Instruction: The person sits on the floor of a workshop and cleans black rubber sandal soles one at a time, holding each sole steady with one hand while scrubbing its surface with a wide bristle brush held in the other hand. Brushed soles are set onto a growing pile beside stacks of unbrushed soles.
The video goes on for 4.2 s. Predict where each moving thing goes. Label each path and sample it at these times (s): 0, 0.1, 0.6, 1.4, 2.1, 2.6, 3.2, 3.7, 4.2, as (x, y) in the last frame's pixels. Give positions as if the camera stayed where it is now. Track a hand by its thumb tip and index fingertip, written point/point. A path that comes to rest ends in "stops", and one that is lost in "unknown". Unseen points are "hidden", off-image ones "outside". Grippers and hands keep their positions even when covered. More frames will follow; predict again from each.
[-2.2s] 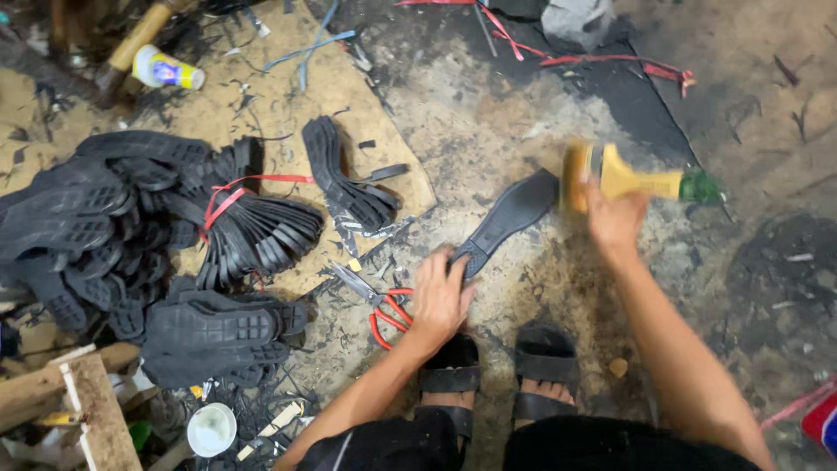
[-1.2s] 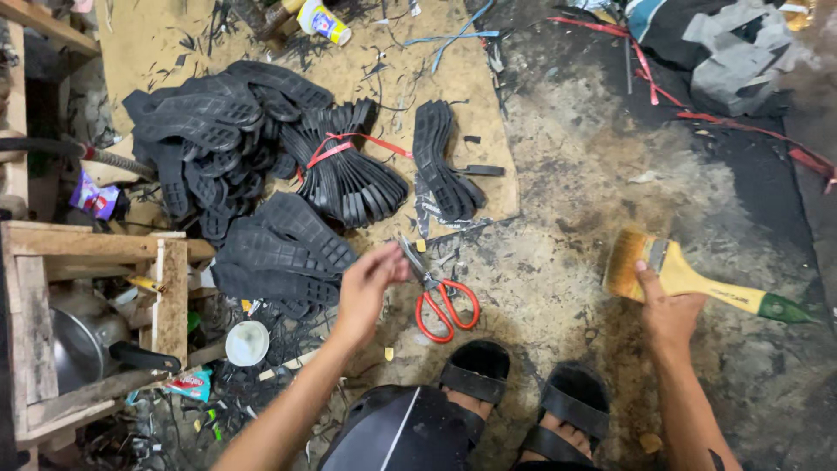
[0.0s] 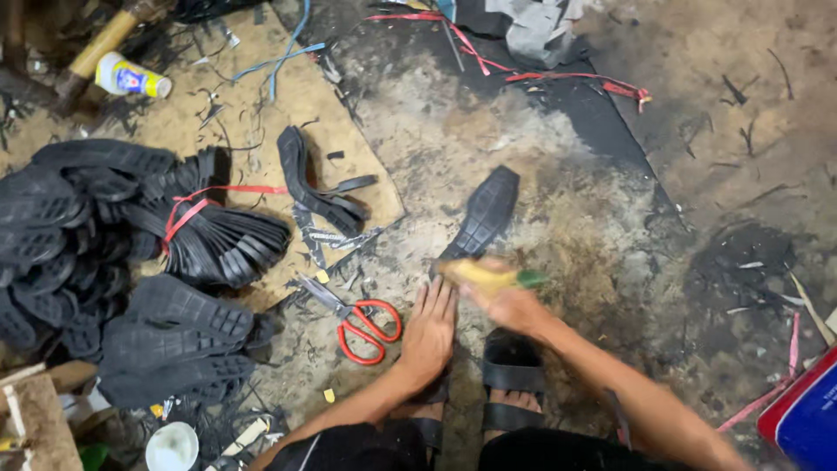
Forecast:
wide yellow bristle brush with green tip: (484, 275) (484, 244) (527, 147) (545, 147) (652, 236) (524, 176) (463, 251) (575, 216) (655, 221)
black rubber sandal sole: (479, 225) (475, 226) (472, 227) (471, 217) (495, 210) (467, 234) (472, 224) (472, 237) (42, 155)
left hand: (450, 319)/(451, 286) (447, 325)/(449, 293) (448, 320)/(450, 294) (451, 285)/(449, 275) (477, 238)/(466, 217) (441, 311)/(445, 278) (443, 309)/(444, 277) (461, 279)/(440, 241) (90, 197)/(38, 189)
right hand: (483, 277)/(488, 267) (487, 249)/(489, 234) (490, 183)/(492, 174) (520, 156)/(534, 151) (611, 218)/(633, 212) (493, 200)/(497, 192) (467, 235)/(468, 225) (542, 208)/(553, 209) (612, 209)/(639, 204)

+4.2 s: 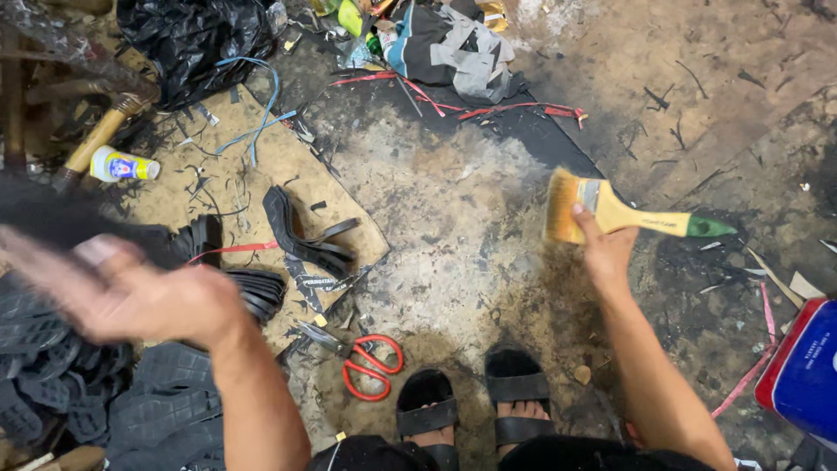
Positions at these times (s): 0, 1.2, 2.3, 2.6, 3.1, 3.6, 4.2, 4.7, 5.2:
wide yellow bristle brush with green tip: (617, 215) (614, 213) (567, 212) (492, 263) (465, 268) (501, 208) (544, 195) (551, 208) (541, 223)
black rubber sandal sole: (79, 233) (457, 281) (473, 251) (468, 253) (470, 246) (462, 257) (471, 244) (401, 285) (217, 364)
left hand: (122, 263)/(76, 263) (444, 309)/(464, 280) (468, 292)/(459, 263) (447, 339)/(443, 305) (450, 334)/(445, 301) (444, 338)/(443, 304) (461, 307)/(449, 296) (377, 312)/(377, 297) (318, 349)/(312, 336)
right hand: (578, 209)/(601, 203) (573, 208)/(592, 193) (542, 201)/(545, 199) (472, 270)/(473, 252) (468, 259)/(455, 251) (480, 224)/(472, 226) (522, 200)/(535, 188) (529, 214)/(536, 202) (510, 231)/(515, 223)

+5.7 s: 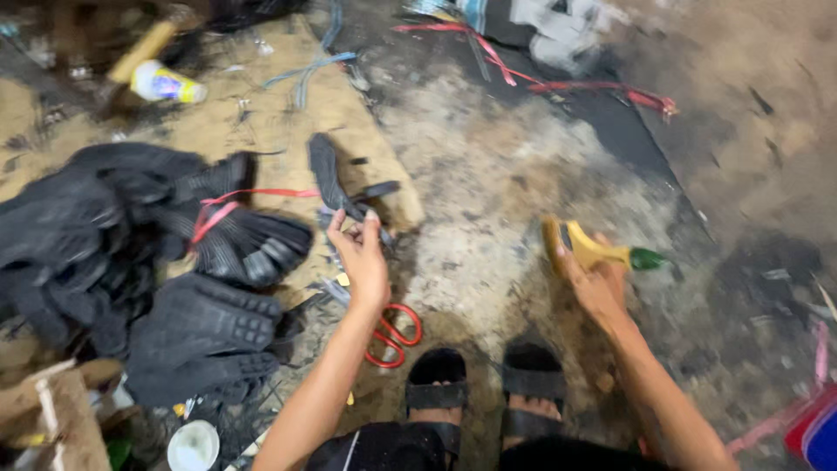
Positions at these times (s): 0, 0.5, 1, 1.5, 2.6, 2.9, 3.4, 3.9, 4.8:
wide yellow bristle brush with green tip: (591, 250) (548, 260) (498, 248) (574, 177) (617, 245) (678, 271) (503, 238) (559, 171) (630, 250)
black rubber sandal sole: (332, 190) (521, 230) (519, 232) (516, 235) (515, 233) (518, 214) (511, 224) (507, 232) (520, 220)
left hand: (381, 214)/(350, 206) (493, 311)/(490, 278) (483, 326)/(488, 291) (483, 323)/(486, 290) (529, 220)/(505, 201) (513, 239)/(514, 242) (481, 318)/(486, 283) (481, 313)/(486, 281) (501, 249)/(490, 239)
right hand: (559, 253)/(573, 250) (529, 265)/(535, 256) (509, 237)/(513, 226) (546, 204)/(547, 197) (593, 228)/(602, 228) (644, 248)/(655, 242) (512, 233)/(514, 217) (537, 192)/(536, 174) (599, 239)/(613, 233)

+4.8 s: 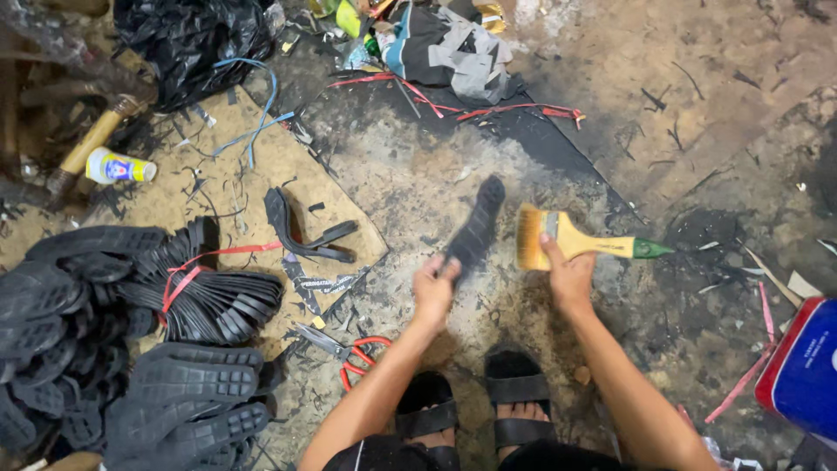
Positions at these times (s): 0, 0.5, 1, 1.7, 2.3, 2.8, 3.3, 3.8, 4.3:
wide yellow bristle brush with green tip: (573, 241) (633, 220) (631, 222) (574, 225) (547, 243) (500, 269) (449, 320) (519, 206) (502, 211)
black rubber sandal sole: (473, 232) (129, 318) (268, 157) (464, 279) (474, 292) (463, 271) (468, 262) (467, 266) (464, 269)
left hand: (463, 261)/(452, 255) (284, 279)/(221, 283) (270, 203)/(252, 179) (425, 304)/(424, 284) (452, 311)/(461, 282) (438, 362)/(440, 328) stops
right hand: (544, 235)/(557, 229) (601, 212)/(614, 203) (598, 212)/(610, 195) (544, 219)/(561, 207) (519, 241)/(529, 244) (477, 278)/(485, 265) (468, 296)/(463, 276) (508, 210)/(513, 198) (492, 229)/(497, 223)

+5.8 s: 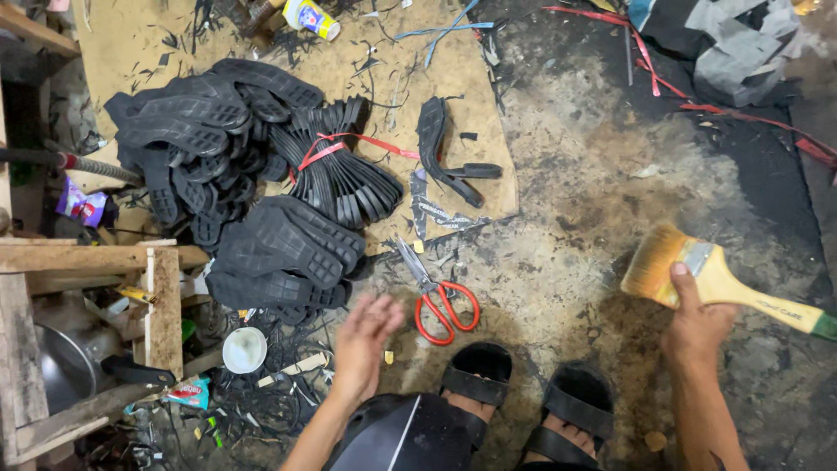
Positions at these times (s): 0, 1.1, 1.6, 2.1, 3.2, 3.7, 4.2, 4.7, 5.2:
wide yellow bristle brush with green tip: (717, 281) (645, 302) (583, 271) (708, 229) (752, 356) (673, 282) (554, 271) (619, 231) (705, 308)
black rubber sandal sole: (433, 160) (608, 261) (606, 259) (608, 257) (612, 267) (583, 257) (585, 241) (581, 255) (593, 254)
left hand: (371, 307)/(368, 288) (550, 325)/(559, 293) (537, 331)/(554, 300) (536, 331)/(554, 298) (668, 238)/(660, 207) (540, 307)/(546, 269) (528, 323)/(542, 293) (527, 323)/(544, 293) (561, 304)/(556, 268)
right hand: (679, 268)/(698, 255) (611, 293)/(625, 285) (600, 265)/(601, 248) (663, 239)/(640, 226) (714, 323)/(724, 326) (629, 277)/(646, 267) (569, 264)/(564, 241) (617, 226)/(626, 206) (666, 289)/(674, 290)

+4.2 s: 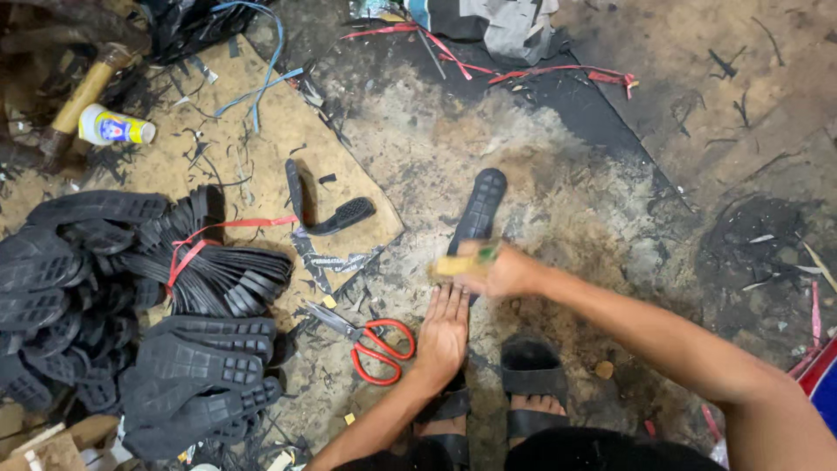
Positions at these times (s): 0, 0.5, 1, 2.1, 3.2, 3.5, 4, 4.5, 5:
wide yellow bristle brush with green tip: (460, 264) (495, 205) (588, 240) (668, 226) (492, 259) (515, 243) (587, 222) (472, 290) (540, 190)
black rubber sandal sole: (475, 225) (475, 239) (485, 233) (314, 132) (415, 295) (418, 285) (492, 258) (484, 246) (482, 250)
left hand: (462, 320)/(461, 286) (461, 321)/(463, 287) (481, 289)/(464, 258) (290, 203)/(274, 157) (386, 313)/(381, 299) (387, 311)/(382, 294) (466, 289)/(467, 256) (450, 342)/(450, 306) (451, 339)/(451, 303)
right hand: (470, 252)/(456, 234) (491, 202)/(491, 181) (553, 238)/(561, 235) (629, 211)/(646, 197) (471, 264)/(479, 246) (488, 246)/(494, 232) (558, 216)/(561, 217) (479, 287)/(471, 259) (516, 207)/(519, 198)

